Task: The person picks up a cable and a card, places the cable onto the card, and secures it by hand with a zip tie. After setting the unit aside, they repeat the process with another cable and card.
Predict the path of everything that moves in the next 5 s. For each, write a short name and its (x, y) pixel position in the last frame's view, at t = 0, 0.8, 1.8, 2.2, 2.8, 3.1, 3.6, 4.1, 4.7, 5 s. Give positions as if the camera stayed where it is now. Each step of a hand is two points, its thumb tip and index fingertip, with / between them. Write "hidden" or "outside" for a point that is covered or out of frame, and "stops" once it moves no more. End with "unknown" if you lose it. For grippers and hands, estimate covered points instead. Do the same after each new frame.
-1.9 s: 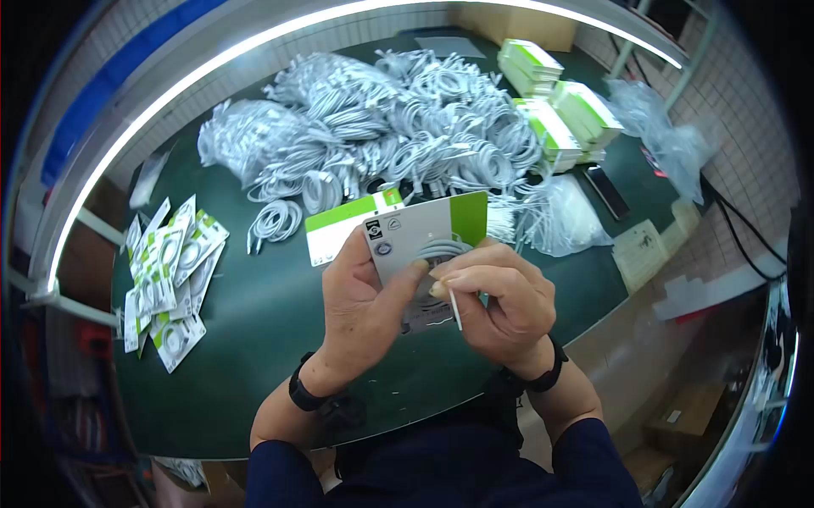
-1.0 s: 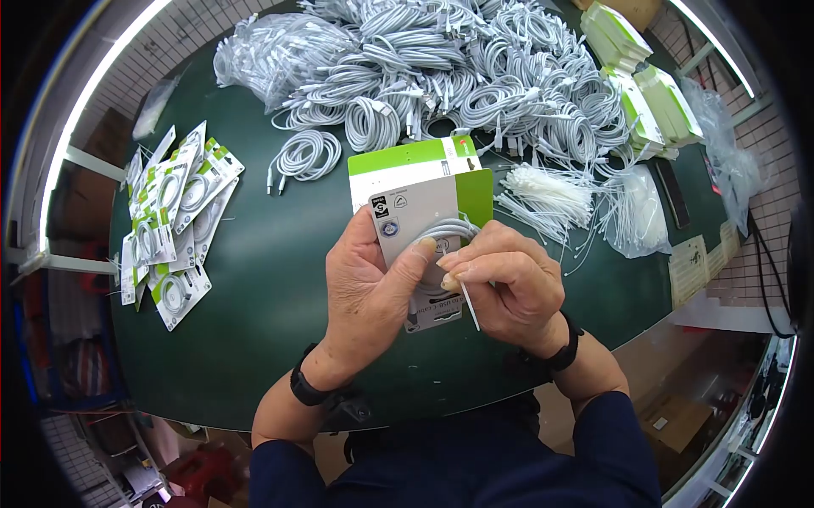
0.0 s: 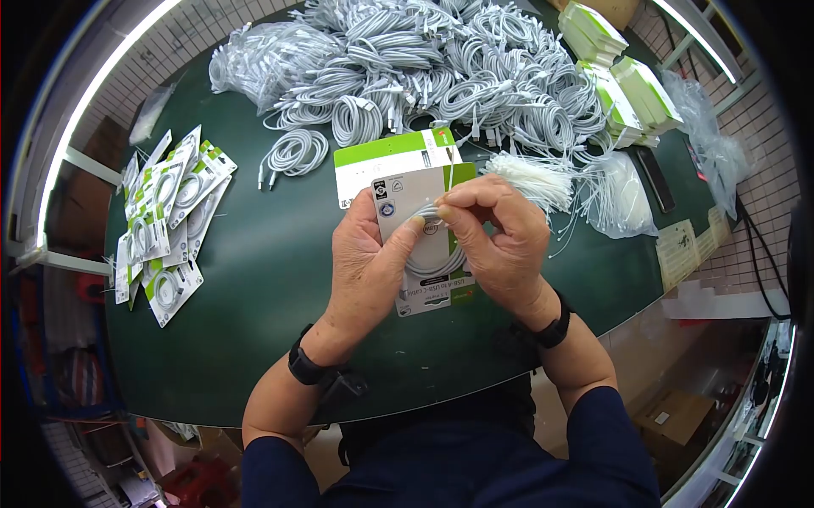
green and white packaging card: (427, 234) (438, 236) (437, 235) (438, 235) (433, 232) (430, 237) (433, 257) (427, 261) (419, 255) (411, 231)
coiled white cable: (435, 244) (441, 242) (439, 242) (441, 243) (438, 248) (440, 252) (441, 275) (433, 278) (426, 261) (413, 230)
white zip tie: (432, 211) (439, 211) (434, 227) (436, 229) (441, 231) (445, 230) (457, 258) (460, 214) (452, 191) hidden
left hand: (420, 217)/(414, 188) (424, 220)/(420, 190) (420, 220)/(415, 187) (423, 223)/(416, 190) (433, 227)/(423, 196) (435, 229)/(430, 196) (454, 258)/(448, 223) (458, 268)/(449, 229) (429, 221)/(416, 205) (383, 189)/(381, 172)
right hand: (441, 211)/(450, 201) (446, 210)/(442, 192) (447, 232)/(439, 223) (446, 221)/(439, 214) (446, 221)/(445, 211) (449, 220)/(446, 207) (465, 216)/(455, 222) (459, 204)/(471, 207) (469, 178)/(480, 171) (422, 226)/(418, 210)

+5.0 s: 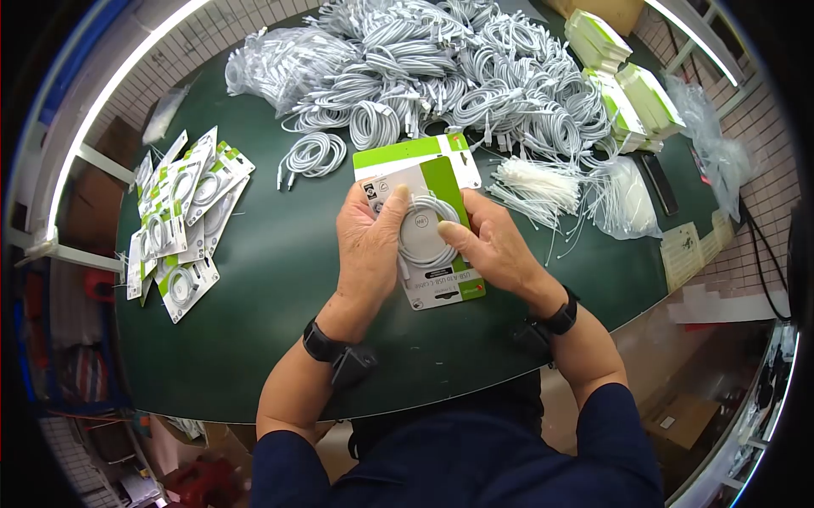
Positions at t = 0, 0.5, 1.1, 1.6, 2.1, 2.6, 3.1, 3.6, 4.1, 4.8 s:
green and white packaging card: (426, 232) (440, 202) (418, 186) (446, 204) (444, 220) (374, 226) (161, 233) stops
coiled white cable: (427, 231) (441, 202) (409, 183) (447, 203) (443, 217) (374, 218) (156, 236) stops
left hand: (404, 189)/(402, 174) (451, 249)/(459, 230) (451, 242)/(455, 223) (449, 231)/(440, 204) (414, 218)/(385, 177) (351, 238)/(336, 207) (264, 198)/(262, 190) (309, 151)/(296, 149) (283, 167)/(280, 153) (269, 135)/(272, 131)
right hand: (441, 224)/(436, 210) (471, 193)/(469, 191) (463, 191)/(469, 182) (475, 191)/(475, 192) (453, 210)/(456, 201) (448, 222)/(443, 188) (431, 233)/(425, 222) (426, 241)/(421, 237) (424, 247)/(422, 241) (427, 250)/(426, 242)

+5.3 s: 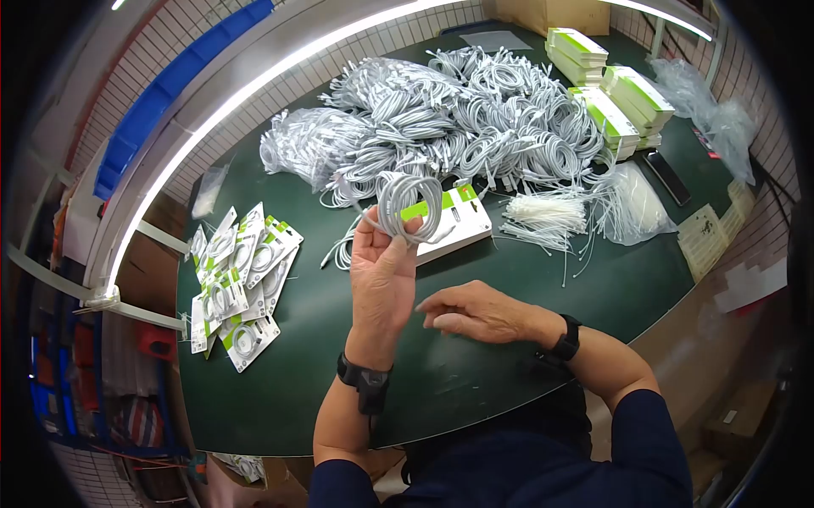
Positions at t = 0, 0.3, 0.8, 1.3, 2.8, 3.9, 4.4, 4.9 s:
coiled white cable: (410, 207) (449, 234) (448, 260) (422, 288) (435, 300) (440, 293) (453, 246) (455, 249)
left hand: (399, 235)/(381, 206) (435, 266)/(430, 222) (416, 248)/(440, 243) (384, 262)/(407, 247) (434, 301)/(436, 276) (437, 286)/(420, 247) (491, 294)/(469, 234) (475, 286)/(477, 269)
right hand: (435, 318)/(427, 312) (466, 257)/(438, 266) (470, 248)/(452, 257) (446, 280)/(430, 287) (448, 296)/(457, 312) (452, 285)/(460, 305) (476, 236)/(471, 267) (478, 244)/(462, 219)

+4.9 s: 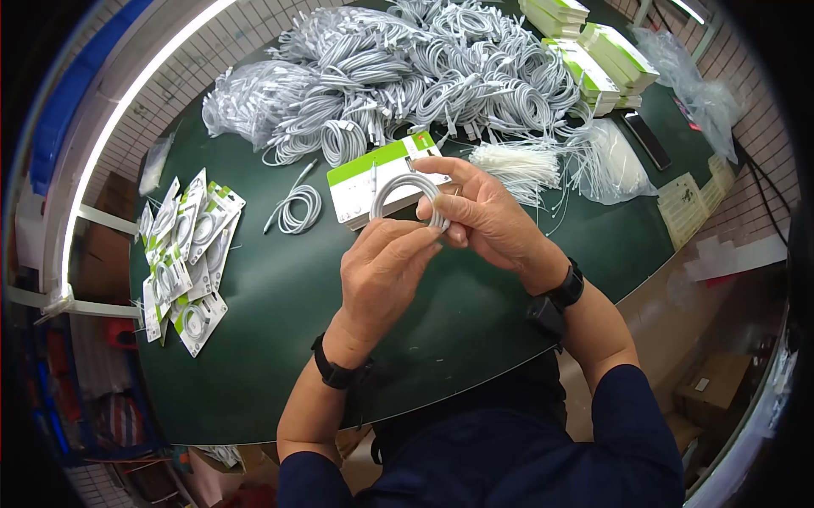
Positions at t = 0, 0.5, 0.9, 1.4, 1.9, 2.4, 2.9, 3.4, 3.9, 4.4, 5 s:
coiled white cable: (408, 203) (391, 213) (392, 222) (380, 213) (392, 226) (406, 249) (409, 243) (405, 233) (407, 239) (402, 232) (408, 228)
left hand: (434, 246)/(435, 226) (414, 251)/(420, 240) (416, 256)/(424, 244) (402, 244)/(403, 233) (410, 260)/(404, 251) (418, 291)/(412, 283) (412, 290)/(406, 281) (415, 276)/(406, 268) (411, 275)/(403, 266) (414, 269)/(402, 265) (416, 265)/(406, 265)
right hand: (436, 196)/(417, 168) (431, 233)/(418, 167) (429, 263)/(419, 223) (428, 237)/(422, 216) (429, 250)/(422, 212) (443, 276)/(420, 248) (437, 279)/(418, 255) (433, 271)/(421, 251) (433, 268)/(424, 251) (431, 269)/(420, 245) (434, 263)/(423, 244)

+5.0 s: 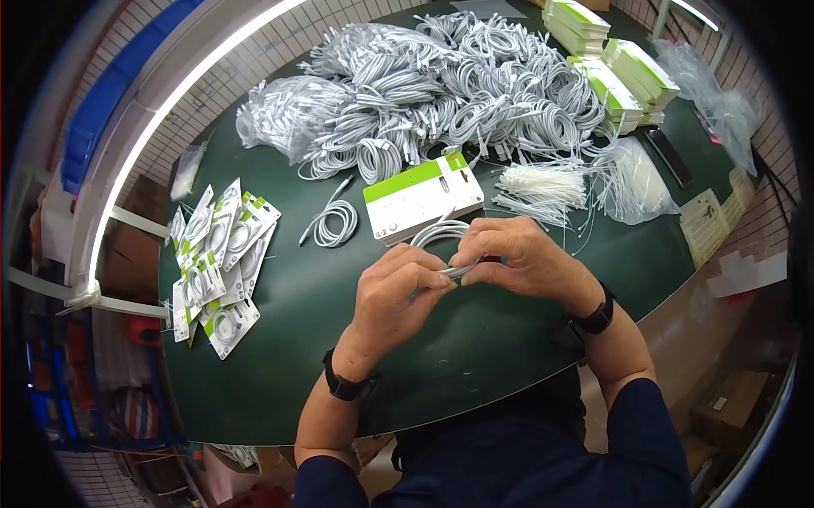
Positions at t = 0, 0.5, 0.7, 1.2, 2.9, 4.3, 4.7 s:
coiled white cable: (444, 248) (478, 192) (494, 191) (495, 187) hidden (433, 246) (440, 250)
green and white packaging card: (422, 194) (422, 194) (418, 202) (413, 201) hidden (420, 295) (429, 257)
left hand: (450, 283)/(441, 283) (401, 208)/(407, 191) (414, 213)/(412, 182) (410, 232)/(406, 170) unknown
right hand: (467, 281)/(458, 264) (486, 232)/(490, 218) (488, 231)/(490, 221) (481, 222)/(482, 210) unknown

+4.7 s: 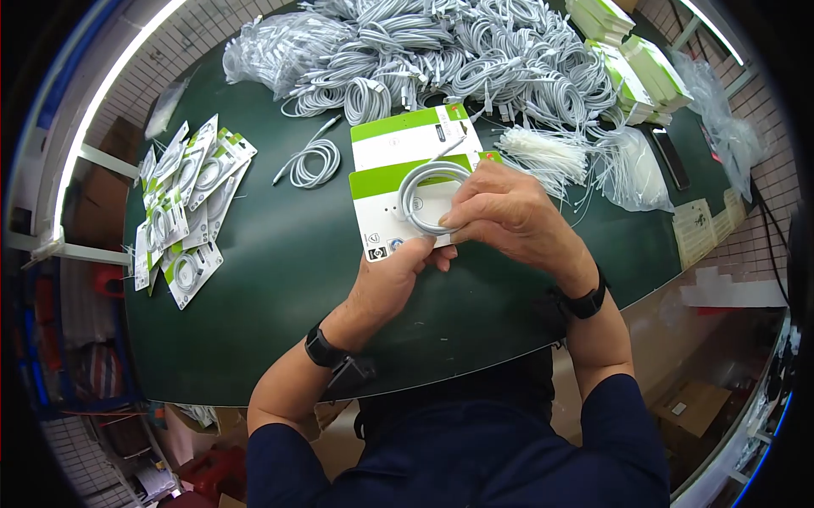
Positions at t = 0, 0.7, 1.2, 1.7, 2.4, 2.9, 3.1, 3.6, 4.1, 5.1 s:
coiled white cable: (436, 197) (416, 215) (412, 213) (409, 208) (416, 202) (414, 208) (411, 211) (410, 213) (414, 209) (391, 170)
green and white packaging card: (420, 206) (414, 221) (409, 220) (404, 213) (411, 210) (412, 216) (409, 219) (408, 223) (409, 216) (395, 176)
left hand: (427, 236)/(444, 220) (411, 216)/(418, 211) (406, 216)/(405, 206) (400, 212)/(405, 205) (395, 207)/(413, 215) (398, 211)/(408, 218) (403, 216)/(402, 210) (402, 218)/(398, 204) (405, 215)/(399, 201) (378, 171)/(369, 156)
right hand: (462, 235)/(454, 222) (438, 253)/(427, 239) (428, 255)/(425, 235) (420, 246)/(427, 237) (428, 239)/(429, 227) (422, 245)/(425, 230) (419, 249)/(421, 234) (425, 254)/(423, 238) (425, 252)/(425, 237) (527, 174)/(531, 167)

